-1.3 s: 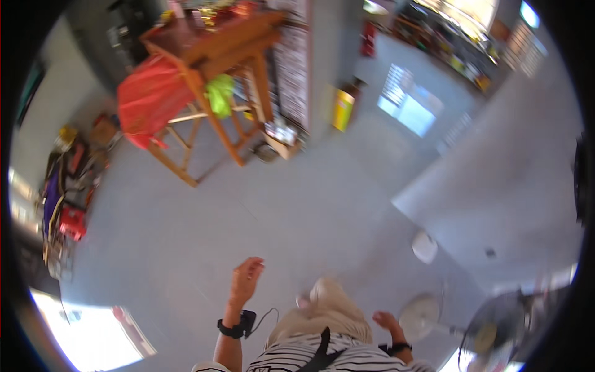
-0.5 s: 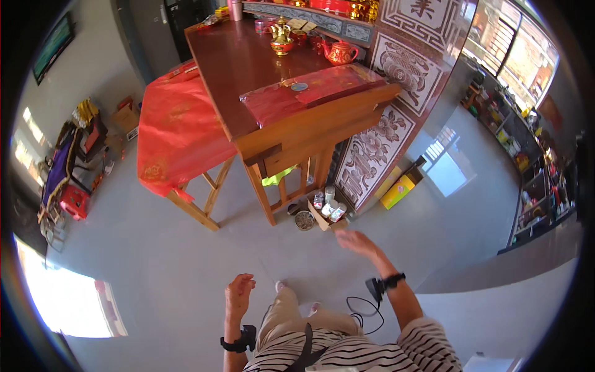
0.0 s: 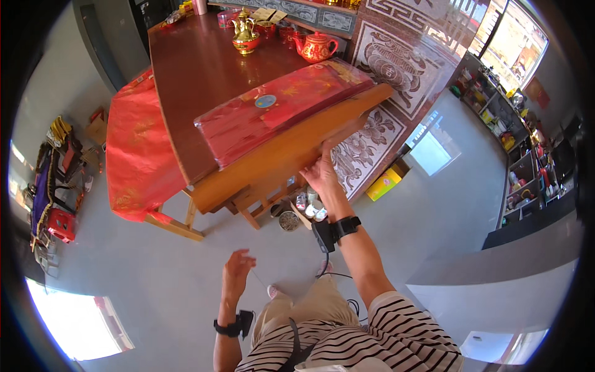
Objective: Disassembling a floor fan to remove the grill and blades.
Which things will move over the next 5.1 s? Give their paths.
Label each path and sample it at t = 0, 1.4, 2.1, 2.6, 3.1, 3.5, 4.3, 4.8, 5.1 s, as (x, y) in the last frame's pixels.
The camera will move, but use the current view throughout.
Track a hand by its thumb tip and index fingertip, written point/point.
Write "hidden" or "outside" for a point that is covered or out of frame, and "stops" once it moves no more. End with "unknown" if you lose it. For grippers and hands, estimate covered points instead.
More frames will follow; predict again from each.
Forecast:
wooden drawer: (299, 169) (333, 179) (347, 170) (341, 141) hidden hidden hidden hidden hidden
blue-handled screwdriver: hidden (304, 179) (346, 166) (424, 219) (451, 336) outside outside outside hidden
left hand: (250, 263)/(248, 252) (321, 227)/(323, 219) (338, 201)/(345, 197) (293, 156)/(301, 155) (389, 203)/(389, 202) (451, 325)/(449, 324) (476, 369)/(476, 369) outside outside
right hand: (332, 142)/(307, 144) (315, 184)/(311, 176) (366, 174)/(367, 161) (428, 238)/(425, 230) (441, 349)/(442, 338) outside outside outside unknown

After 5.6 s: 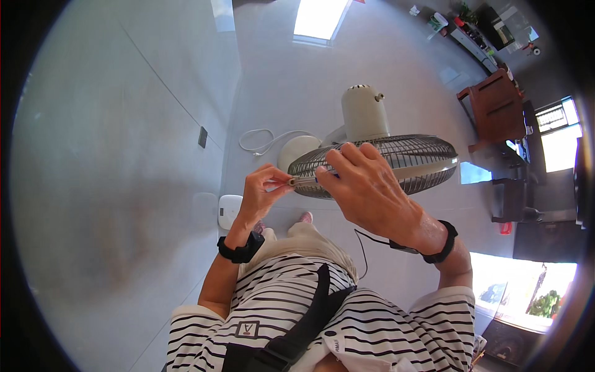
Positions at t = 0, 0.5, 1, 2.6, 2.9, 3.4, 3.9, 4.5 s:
left hand: (291, 189)/(291, 180) (292, 189)/(292, 182) (291, 189)/(290, 181) (280, 184)/(279, 179) (281, 180)/(278, 175) (282, 174)/(277, 167) (282, 179)/(279, 173) (286, 183)/(283, 175)
right hand: (339, 187)/(333, 175) (334, 182)/(330, 173) (329, 185)/(321, 175) (319, 190)/(322, 185) (304, 193)/(306, 190) (302, 196)/(299, 189) (307, 189)/(303, 187) (308, 183)/(306, 180)

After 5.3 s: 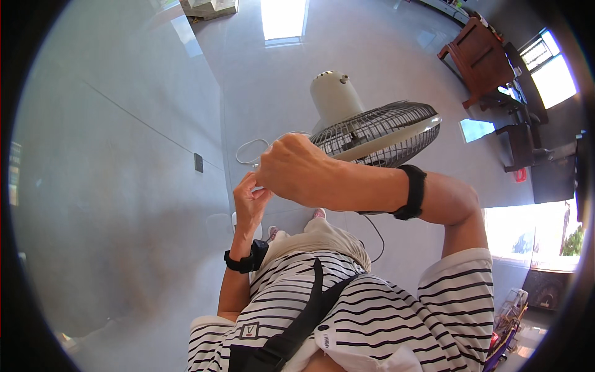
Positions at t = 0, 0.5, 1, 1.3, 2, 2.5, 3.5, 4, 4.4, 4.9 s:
left hand: (274, 188)/(272, 177) (277, 187)/(272, 181) (276, 187)/(271, 181) (276, 187)/(272, 180) (276, 187)/(272, 180) (274, 186)/(271, 178) (273, 186)/(269, 178) (271, 182)/(262, 169) (269, 185)/(261, 170) (269, 185)/(265, 177)
right hand: (296, 182)/(289, 179) (290, 177)/(289, 167) (304, 182)/(296, 174) (290, 182)/(282, 175) (287, 182)/(290, 177) (293, 189)/(285, 183) (305, 188)/(293, 180) (294, 191)/(282, 182) (295, 187)/(290, 185) (292, 189)/(285, 185)

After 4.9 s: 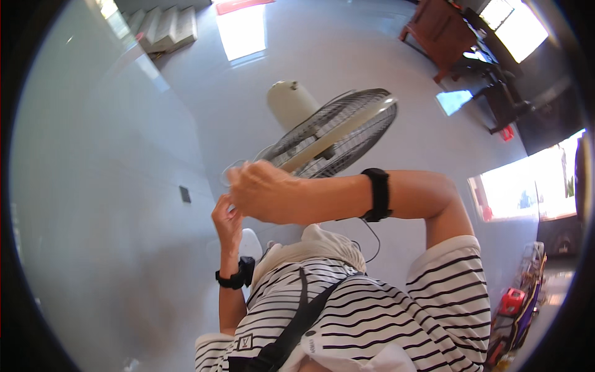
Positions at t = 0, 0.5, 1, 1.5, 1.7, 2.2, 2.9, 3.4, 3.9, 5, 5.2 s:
blue-handled screwdriver: hidden hidden hidden hidden hidden hidden hidden hidden (423, 120) (373, 100) (373, 100)
cream pedestal fan: (309, 123) (309, 123) (309, 123) (309, 123) (309, 123) (309, 123) (309, 123) (309, 123) (310, 129) (297, 128) (294, 132)
cream plastic grill retaining ring: (324, 143) (324, 143) (324, 143) (324, 143) (324, 143) (324, 143) (324, 143) (324, 143) (323, 143) (301, 126) (296, 134)
round wire front fan grill: (333, 158) (333, 158) (333, 158) (333, 158) (333, 158) (333, 158) (333, 158) (333, 158) (333, 160) (325, 153) (319, 159)
left hand: (246, 204)/(240, 196) (251, 202)/(245, 195) (251, 202)/(245, 197) (246, 204)/(242, 197) (245, 196)/(236, 188) (248, 198)/(238, 188) (249, 204)/(244, 197) (251, 201)/(246, 193) (257, 211)/(246, 193) (240, 205)/(222, 191) (241, 205)/(226, 194)
right hand: (261, 203)/(254, 200) (262, 192)/(251, 190) (262, 191)/(252, 188) (267, 204)/(268, 200) (262, 207)/(258, 203) (263, 211)/(257, 202) (269, 197)/(264, 194) (274, 197)/(271, 199) (399, 126)/(405, 104) (367, 119)/(369, 93) (370, 122)/(370, 97)

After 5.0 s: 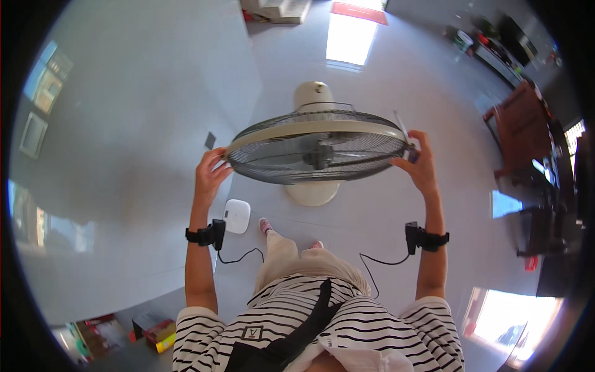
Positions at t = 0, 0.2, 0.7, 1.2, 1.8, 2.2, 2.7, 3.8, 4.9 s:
blue-handled screwdriver: (408, 144) (409, 145) (410, 144) (436, 174) (381, 216) (301, 186) (259, 184) (253, 182) hidden
cream pedestal fan: (316, 130) (313, 133) (311, 129) (320, 131) (337, 138) (341, 138) (336, 142) stops
cream plastic grill retaining ring: (317, 128) (309, 135) (308, 140) (313, 135) (327, 153) (333, 159) (337, 167) (325, 171) (255, 180)
round wire front fan grill: (318, 163) (318, 165) (320, 170) (335, 169) (366, 183) (378, 187) (262, 171) stops
left hand: (232, 169)/(225, 150) (232, 170)/(225, 153) (229, 168)/(229, 146) (241, 175)/(238, 155) (258, 187)/(251, 170) (262, 190)/(256, 170) (271, 193)/(261, 178) (264, 187)/(254, 174) (228, 180)/(233, 169)
right hand: (393, 160)/(408, 135) (394, 165)/(408, 141) (398, 161)/(408, 130) (434, 165)/(433, 166) (381, 202)/(380, 210) (294, 193)/(298, 182) (282, 192)/(269, 171) (275, 189)/(269, 178) (289, 198)/(275, 185)

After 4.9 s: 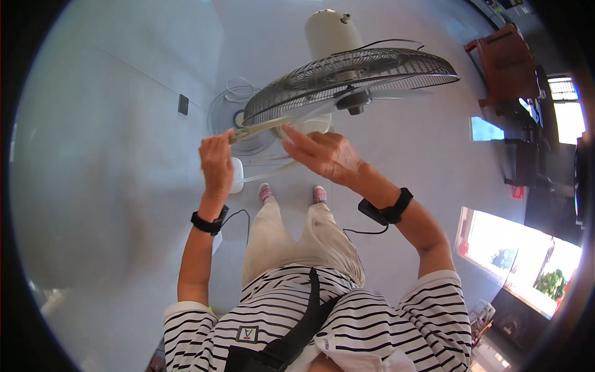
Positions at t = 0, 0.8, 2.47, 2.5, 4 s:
blue-handled screwdriver: hidden (376, 208) (410, 246) (411, 246) (423, 268)
cream plastic grill retaining ring: (274, 144) (235, 240) (257, 235) (262, 236) (295, 224)
left hand: (227, 145)/(231, 131) (229, 284)/(220, 284) (275, 277)/(264, 271) (280, 276)/(270, 271) (353, 251)/(350, 248)
right hand: (309, 152)/(293, 142) (380, 216)/(382, 208) (408, 252)/(410, 251) (408, 251)/(410, 251) (419, 272)/(419, 271)

